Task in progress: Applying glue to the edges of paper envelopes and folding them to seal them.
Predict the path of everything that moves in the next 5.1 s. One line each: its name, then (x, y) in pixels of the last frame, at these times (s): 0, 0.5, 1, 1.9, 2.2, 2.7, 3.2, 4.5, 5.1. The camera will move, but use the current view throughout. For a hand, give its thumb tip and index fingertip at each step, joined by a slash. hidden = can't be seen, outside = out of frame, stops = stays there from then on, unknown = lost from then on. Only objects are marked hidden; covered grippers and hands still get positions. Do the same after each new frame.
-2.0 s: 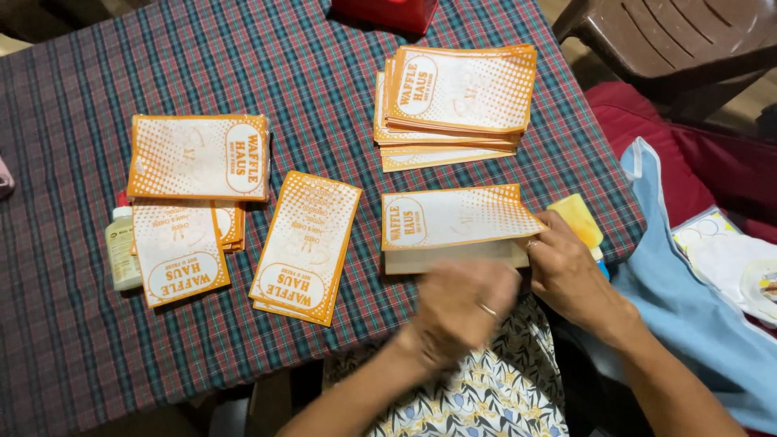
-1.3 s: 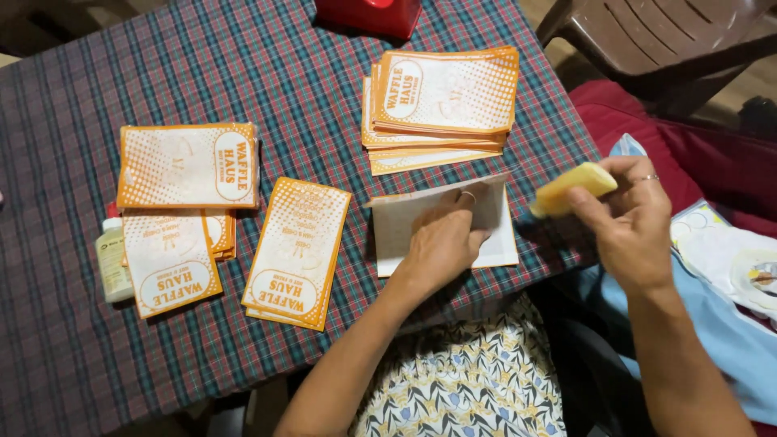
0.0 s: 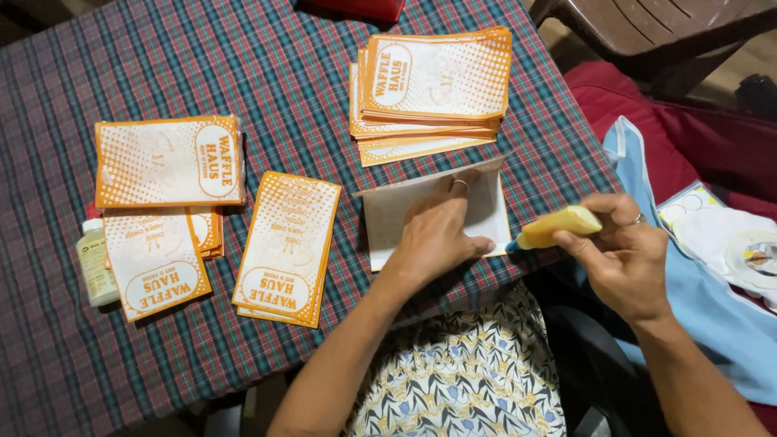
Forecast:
yellow glue bottle with blue tip: (556, 228) (452, 262) (514, 238) (563, 211) stops
orange and white Waffle Haus envelope: (435, 216) (440, 207) (445, 215) (436, 217) (437, 218) (439, 218) (441, 219) (461, 293) (283, 240)
orange and white Waffle Haus envelope: (438, 74) (438, 74) (438, 74) (438, 74) (438, 74) (438, 74) (438, 74) (441, 90) (436, 160)
left hand: (493, 249)/(474, 175) (462, 212)/(461, 211) (456, 220)/(463, 216) (391, 266)/(404, 252) (400, 264)/(404, 248) (445, 252)/(418, 239) (404, 221)/(416, 181) (448, 311)/(457, 294) (351, 218)/(335, 203)
right hand: (564, 233)/(571, 237) (448, 267)/(459, 251) (516, 246)/(527, 224) (510, 258)/(494, 244) (512, 257)/(492, 242) (507, 246)/(493, 181) (503, 257)/(492, 177) (478, 129)/(471, 121) (482, 173)/(476, 178)

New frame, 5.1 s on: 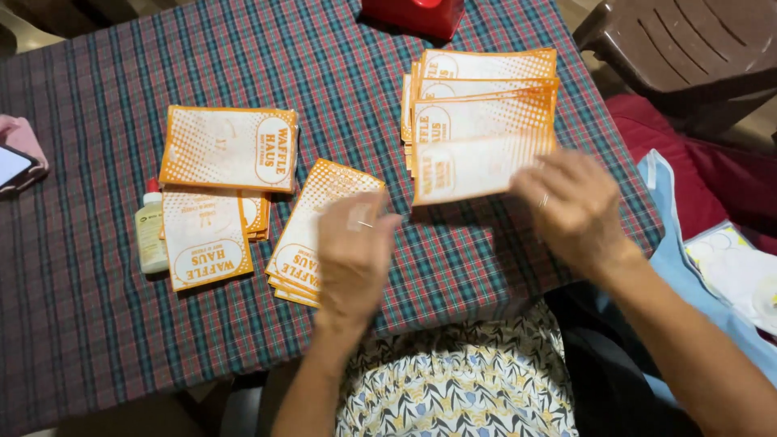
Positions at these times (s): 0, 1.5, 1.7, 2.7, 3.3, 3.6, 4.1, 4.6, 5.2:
yellow glue bottle with blue tip: (593, 230) (593, 230) (591, 224) (583, 197) (576, 199) (576, 232) (579, 245) (481, 257) (594, 199)
orange and white Waffle Haus envelope: (483, 165) (468, 215) (465, 220) (467, 215) (466, 219) (467, 220) (468, 220) (472, 207) (470, 207)
left hand: (400, 210)/(387, 194) (544, 281)/(535, 272) (493, 249)/(509, 244) (511, 226)/(494, 211) (515, 244)/(506, 183) (519, 255)/(486, 248) (516, 254)/(512, 185) (495, 214)/(488, 226) (490, 199)/(496, 205)
right hand: (526, 181)/(518, 185) (528, 249)/(510, 211) (563, 222)/(561, 193) (576, 206)/(604, 183) (572, 202)/(586, 194) (571, 239)/(579, 232) (568, 258)/(584, 235) (467, 265)/(474, 246) (592, 200)/(628, 191)

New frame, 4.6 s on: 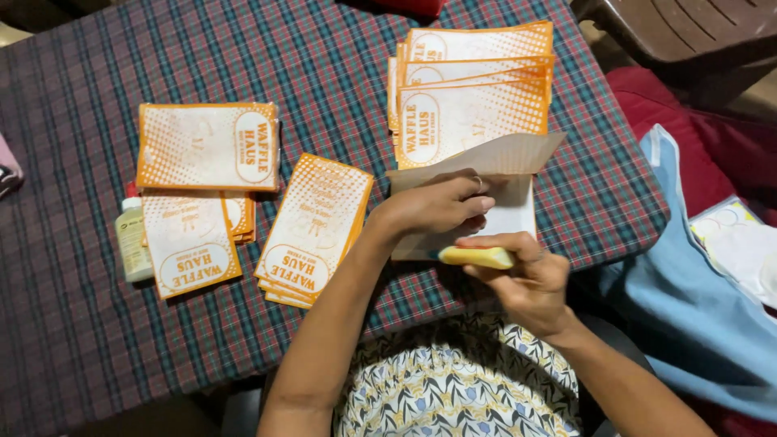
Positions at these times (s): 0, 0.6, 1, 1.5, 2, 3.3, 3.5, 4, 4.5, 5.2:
yellow glue bottle with blue tip: (476, 256) (595, 188) (578, 177) (584, 205) (584, 215) stops
orange and white Waffle Haus envelope: (466, 200) (464, 200) (464, 195) (468, 215) (462, 215) (462, 213) (464, 214) (463, 214) stops
left hand: (491, 207)/(485, 218) (486, 191)/(493, 195) (487, 197)/(484, 207) (504, 287)/(506, 278) (427, 260)/(437, 248) (418, 257)/(437, 242) (420, 259)/(437, 243) (435, 259)/(436, 247) (427, 260)/(435, 244) (403, 206)/(381, 178)
right hand: (462, 264)/(468, 244) (595, 189)/(634, 179) (568, 183)/(600, 165) (580, 200)/(594, 169) (534, 264)/(523, 248) (546, 259)/(529, 242) (562, 239)/(550, 228) (532, 248)/(519, 252) (529, 246)/(521, 186) (530, 261)/(521, 182)

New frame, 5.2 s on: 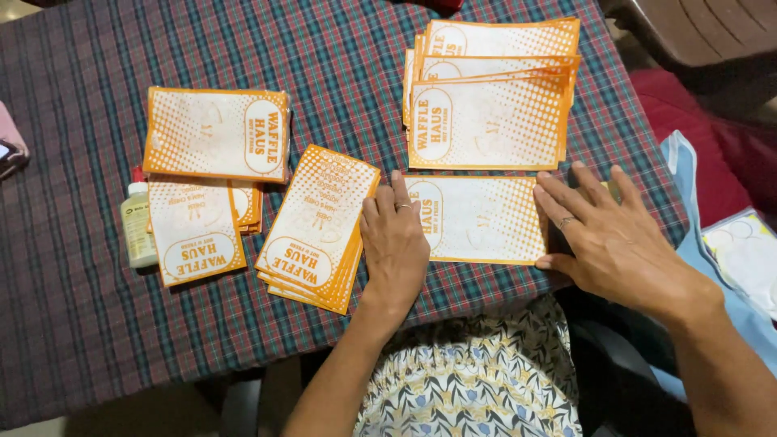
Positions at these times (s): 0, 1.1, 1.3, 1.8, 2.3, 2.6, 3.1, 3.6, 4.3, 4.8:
yellow glue bottle with blue tip: (613, 225) (613, 225) (613, 225) (613, 225) (613, 225) (613, 225) (606, 220) (601, 202) (588, 179) (592, 189)
orange and white Waffle Haus envelope: (476, 220) (349, 246) (330, 219) (316, 215) stops
orange and white Waffle Haus envelope: (487, 124) (487, 124) (487, 124) (480, 149) (471, 193) (482, 227) (471, 227) (470, 230) (469, 207) (469, 205)
left hand: (416, 203)/(395, 173) (349, 237)/(327, 202) (318, 209)/(279, 170) (429, 206)/(429, 173) (415, 219)/(426, 225) (459, 284)/(418, 228) (516, 233)/(516, 207) (527, 241)/(493, 248) (527, 245)/(498, 189) (529, 249)/(498, 187)
right hand: (544, 265)/(540, 184) (551, 149)/(538, 138) (547, 154)/(534, 133) (554, 179)/(524, 157) (549, 225)/(542, 200) (563, 232)/(547, 224) (583, 209)/(585, 167) (606, 202)/(609, 189) (582, 186)/(598, 208) (585, 200)/(605, 183)

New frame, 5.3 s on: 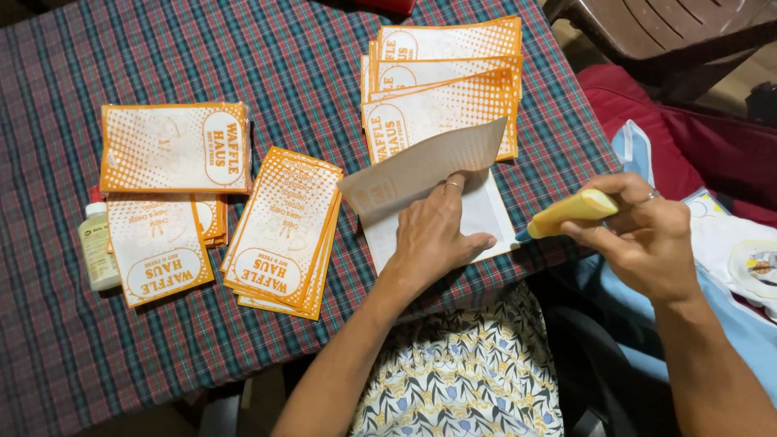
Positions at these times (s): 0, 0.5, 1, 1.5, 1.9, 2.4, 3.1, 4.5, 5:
yellow glue bottle with blue tip: (569, 214) (530, 239) (414, 276) (550, 207) (538, 216) stops
orange and white Waffle Haus envelope: (432, 203) (430, 225) (442, 223) (438, 224) (438, 225) (435, 225) (436, 226) (441, 229) (444, 231)
left hand: (496, 241)/(462, 176) (468, 229)/(468, 188) (461, 215)/(455, 225) (495, 281)/(498, 279) (432, 280)/(427, 278) (399, 288)/(414, 273) (395, 288)/(405, 273) (420, 232)/(377, 199) (513, 312)/(454, 206)
right hand: (569, 230)/(597, 239) (532, 249)/(535, 231) (427, 283)/(434, 260) (563, 195)/(581, 167) (551, 224)/(533, 223) (518, 251)/(503, 242) (519, 252)/(504, 240) (513, 252)/(475, 170) (501, 174)/(488, 141)

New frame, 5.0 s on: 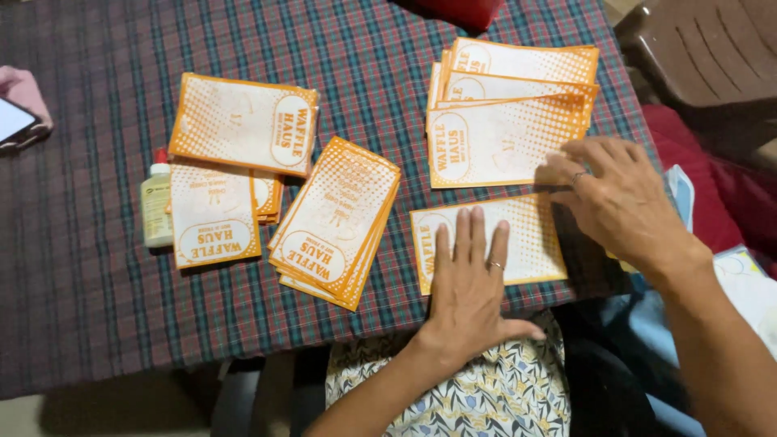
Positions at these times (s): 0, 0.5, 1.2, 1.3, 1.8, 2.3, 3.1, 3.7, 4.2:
yellow glue bottle with blue tip: (626, 263) (626, 263) (626, 263) (626, 263) (626, 263) (626, 263) (626, 263) (647, 218) (644, 208)
orange and white Waffle Haus envelope: (489, 244) (389, 257) (321, 229) stops
orange and white Waffle Haus envelope: (507, 143) (507, 143) (514, 130) (519, 136) (497, 209) (494, 216) (489, 226) (485, 226) (489, 216)
left hand: (548, 334)/(505, 221) (365, 232)/(358, 189) (458, 207)/(455, 183) (470, 208)/(468, 185) (524, 264)/(506, 241) (488, 238)/(488, 256) (576, 293)/(565, 290) (525, 241)/(517, 212) (539, 236)/(530, 189)
right hand: (555, 197)/(549, 163) (555, 166)/(567, 167) (561, 160)/(586, 145) (581, 153)/(600, 153) (556, 220)/(569, 223) (591, 223)/(585, 217) (568, 271)/(549, 220) (614, 224)/(618, 215) (600, 217)/(621, 198)

